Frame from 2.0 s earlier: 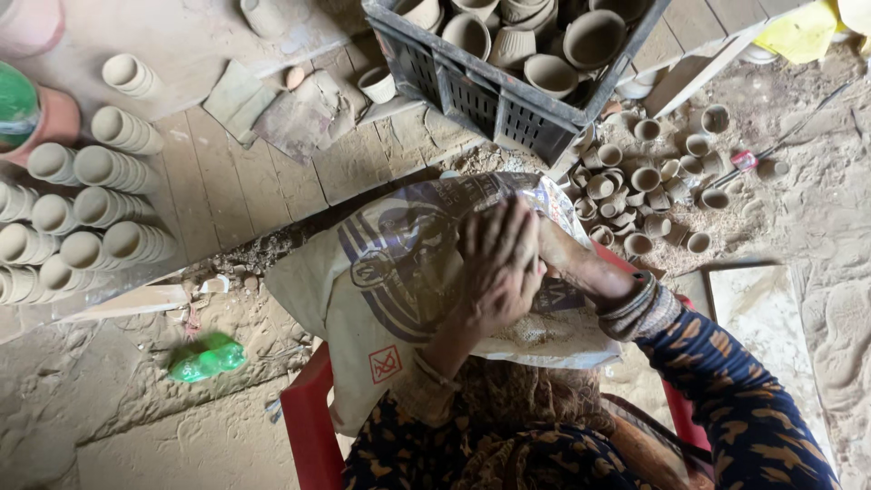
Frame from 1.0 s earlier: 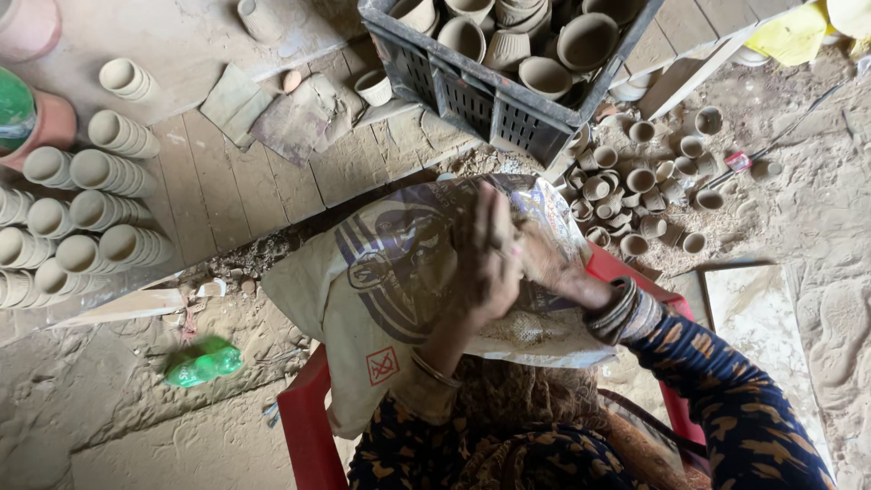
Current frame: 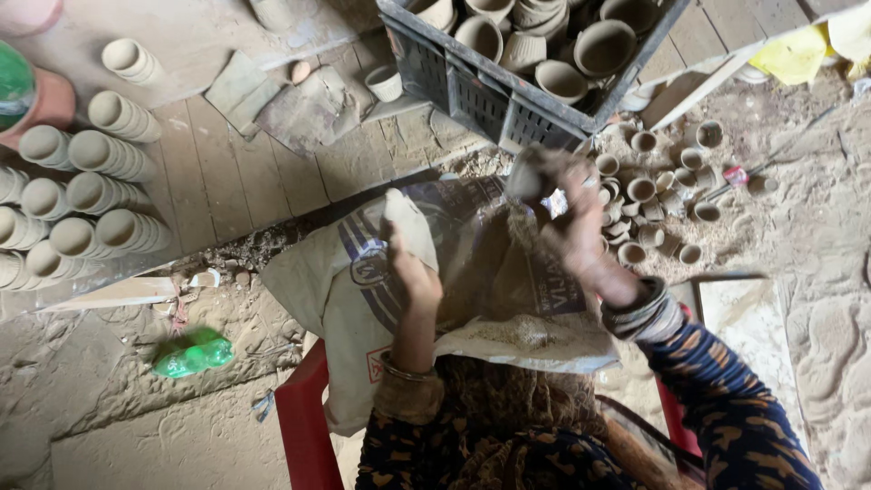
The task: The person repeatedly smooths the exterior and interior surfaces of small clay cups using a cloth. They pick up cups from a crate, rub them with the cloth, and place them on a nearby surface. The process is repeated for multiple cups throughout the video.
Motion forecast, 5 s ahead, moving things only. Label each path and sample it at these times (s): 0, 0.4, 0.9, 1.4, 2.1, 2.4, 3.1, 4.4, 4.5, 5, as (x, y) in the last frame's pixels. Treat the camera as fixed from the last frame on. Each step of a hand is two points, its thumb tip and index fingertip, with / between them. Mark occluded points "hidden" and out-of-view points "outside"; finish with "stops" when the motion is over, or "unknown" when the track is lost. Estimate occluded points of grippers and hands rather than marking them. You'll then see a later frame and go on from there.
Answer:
beige smoothing cloth: (410, 229) (409, 232) (449, 235) (487, 245) (525, 265) (525, 256) (519, 259) (520, 273) (525, 279) (530, 270)
small ribbed clay cup: (533, 180) (566, 199) (571, 224) (531, 217) (538, 240) (531, 234) (524, 233) (530, 244) (531, 243) (538, 237)
left hand: (416, 243)/(422, 201) (394, 245)/(403, 213) (446, 248)/(447, 219) (495, 255)/(497, 241) (536, 288)/(542, 261) (533, 272)/(547, 246) (531, 267)/(541, 256) (530, 282)/(535, 266) (530, 283)/(538, 264) (535, 281)/(544, 260)
right hand: (518, 220)/(523, 192) (591, 183)/(540, 181) (576, 180)/(542, 203) (569, 187)/(532, 185) (551, 209)/(519, 216) (551, 213)/(520, 217) (533, 228)/(526, 219) (540, 223)/(522, 229) (531, 231)/(524, 232) (538, 223)/(529, 224)

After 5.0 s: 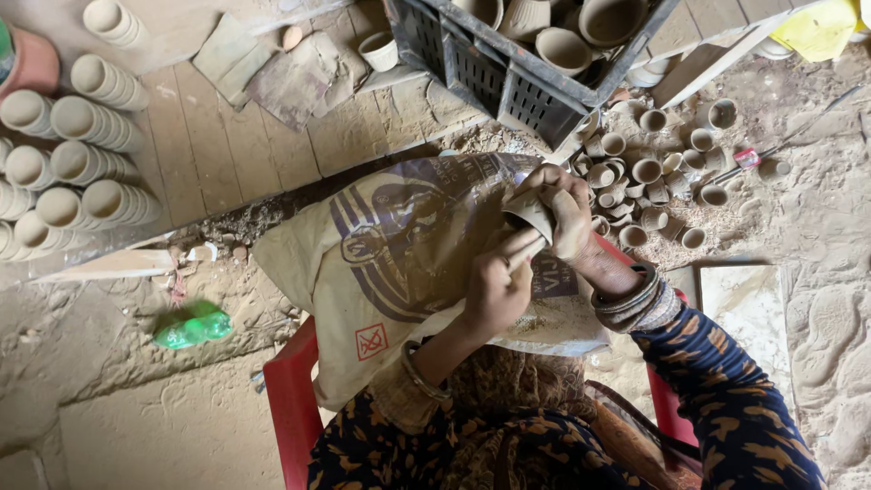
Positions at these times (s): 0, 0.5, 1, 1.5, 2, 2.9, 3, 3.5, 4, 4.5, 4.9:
beige smoothing cloth: (523, 248) (517, 251) (515, 253) (508, 251) (515, 248) (456, 252) (444, 254) (468, 238) (501, 249) (475, 232) (340, 236)
small ribbed clay cup: (531, 214) (528, 218) (523, 222) (519, 219) (520, 216) (551, 213) (564, 219) (525, 215) (513, 228) (527, 224) (521, 193)
left hand: (527, 259)/(537, 237) (525, 258)/(530, 238) (522, 262)/(529, 251) (522, 261)/(527, 258) (520, 252)/(526, 235) (461, 253)/(458, 224) (446, 256)/(441, 221) (498, 252)/(502, 233) (504, 248)/(516, 236) (468, 249)/(494, 230) (339, 242)/(339, 207)
right hand: (532, 199)/(522, 200) (527, 204)/(518, 204) (523, 208)/(511, 202) (524, 206)/(508, 202) (514, 213)/(515, 204) (549, 182)/(525, 190) (564, 174)/(532, 193) (538, 183)/(510, 189) (523, 202)/(510, 202) (522, 204)/(517, 196) (552, 157)/(506, 174)

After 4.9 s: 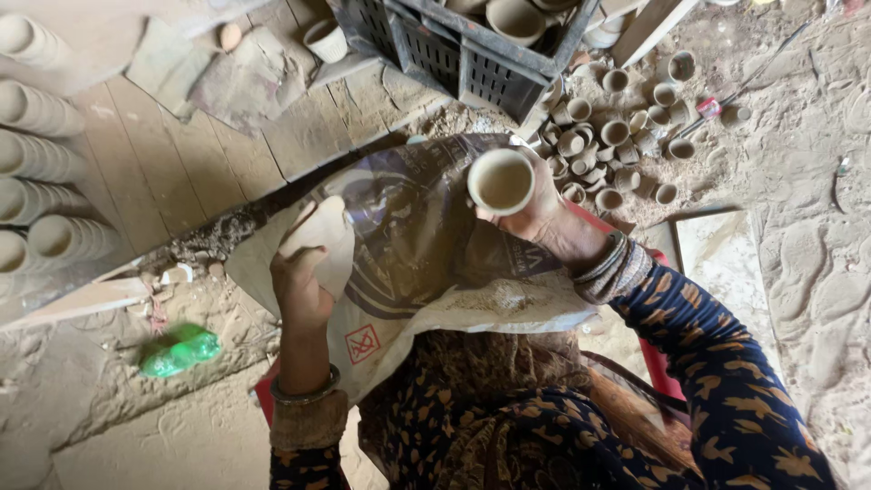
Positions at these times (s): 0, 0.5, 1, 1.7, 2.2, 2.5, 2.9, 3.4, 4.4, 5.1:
beige smoothing cloth: (324, 245) (277, 252) (302, 254) (309, 263) (336, 252) (331, 237) (346, 236) (339, 260) (357, 252) (345, 262)
small ribbed clay cup: (501, 181) (420, 164) (369, 176) (326, 256) (374, 228) (362, 258) (388, 248) (369, 245) (403, 235) (378, 248)
left hand: (324, 251)/(320, 215) (268, 263)/(262, 223) (285, 257)/(287, 236) (295, 253)/(313, 226) (328, 254)/(334, 225) (317, 251)/(351, 238) (330, 252)/(356, 226) (307, 258)/(334, 223) (367, 264)/(346, 232) (313, 259)/(336, 229)
right hand: (527, 142)/(483, 163) (459, 133)/(416, 158) (394, 159)/(352, 182) (342, 268)/(336, 250) (370, 258)/(372, 253) (369, 281)/(365, 265) (390, 269)/(390, 248) (388, 271)/(375, 248) (413, 258)/(413, 262) (400, 268)/(391, 256)

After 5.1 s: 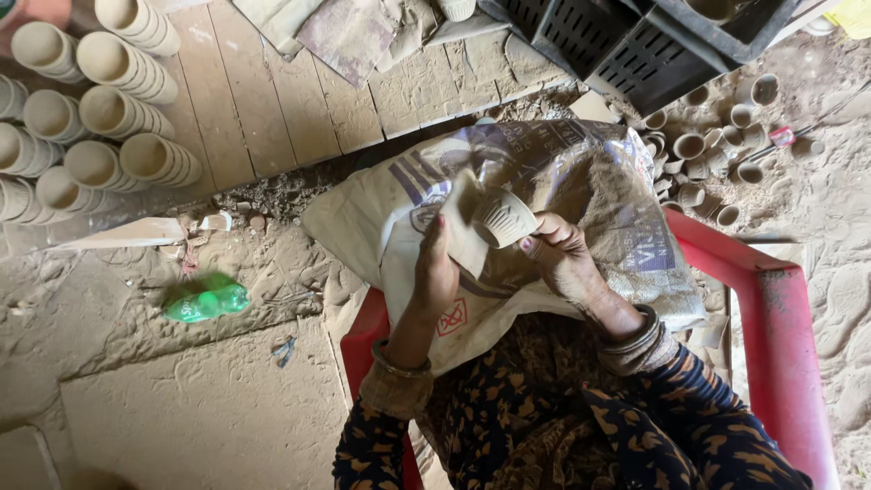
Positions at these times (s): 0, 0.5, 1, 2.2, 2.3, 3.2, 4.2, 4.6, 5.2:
beige smoothing cloth: (464, 225) (512, 224) (509, 212) (505, 208) (507, 219) (359, 235) (388, 217) (411, 206) (396, 233)
small ribbed clay cup: (505, 216) (524, 231) (501, 256) (521, 230) (478, 218) (185, 137) (209, 95) stops
left hand: (436, 216)/(456, 188) (502, 236)/(489, 190) (483, 224)/(527, 223) (525, 234)/(520, 197) (524, 234)/(517, 196) (350, 238)/(359, 217) (352, 209)/(369, 189) (375, 200)/(394, 179) (372, 218)/(391, 201)
right hand: (524, 242)/(521, 226) (518, 249)/(508, 240) (511, 273)/(501, 266) (532, 246)/(520, 244) (529, 246)/(519, 242) (223, 150)/(208, 148) (646, 243)/(644, 207) (665, 252)/(667, 219) (687, 273)/(686, 258)

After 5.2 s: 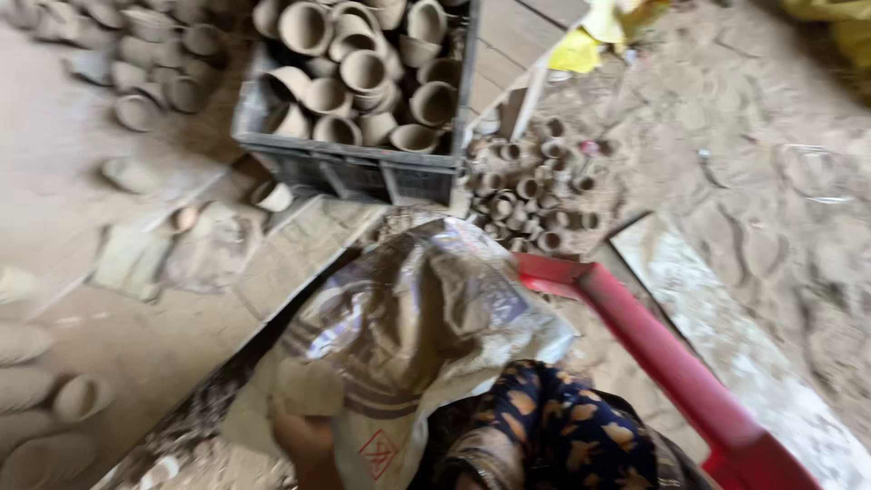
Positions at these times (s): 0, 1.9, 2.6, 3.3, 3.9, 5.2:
beige smoothing cloth: (309, 387) (312, 369) (314, 369) (313, 366) (314, 365) (323, 363)
small clay cup: hidden hidden (289, 189) (318, 208) (281, 224) (281, 224)
small patterned clay cup: hidden hidden (333, 146) (347, 176) (360, 205) (528, 201)
left hand: (278, 387)/(294, 361) (272, 377)/(285, 350) (277, 374)/(287, 349) (278, 374)/(288, 348) (275, 369)/(288, 343) (283, 368)/(299, 343)
right hand: (521, 301)/(521, 288) (325, 26)/(326, 16) (316, 159)/(295, 159) (324, 197)/(324, 193) (353, 207)/(341, 214) (522, 206)/(513, 203)

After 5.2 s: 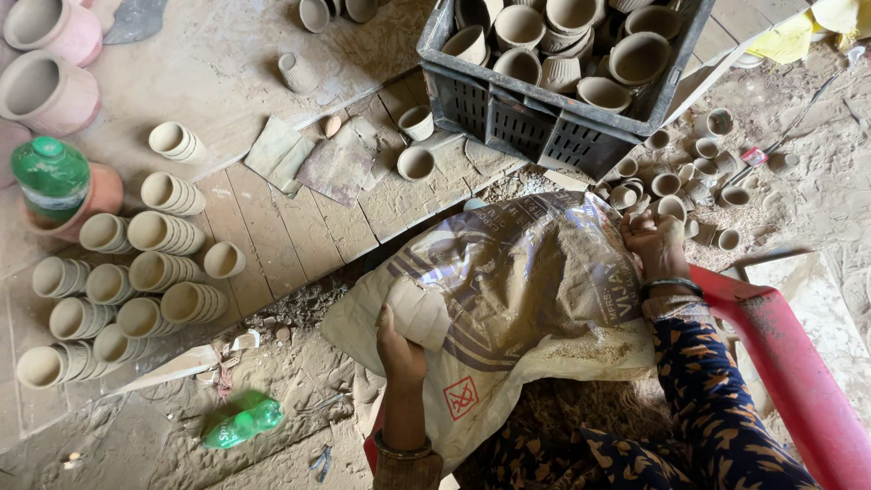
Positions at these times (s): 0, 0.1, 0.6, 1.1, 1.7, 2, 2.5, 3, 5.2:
small patterned clay cup: (670, 211) (689, 201) hidden hidden hidden hidden hidden hidden hidden
small ribbed clay cup: (519, 26) (519, 26) (519, 26) (524, 27) (534, 32) (482, 109) (471, 193) (442, 177) (387, 190)
small patterned clay cup: (517, 65) (517, 65) (517, 65) (554, 64) (600, 63) (540, 124) (530, 183) (490, 175) (425, 154)
right hand: (660, 215)/(651, 208) (676, 201)/(663, 197) (661, 88)/(669, 71) (527, 55)/(526, 44) (589, 38)/(541, 37) (530, 107)/(493, 100) (515, 191)/(488, 163) (471, 183)/(458, 178) unknown

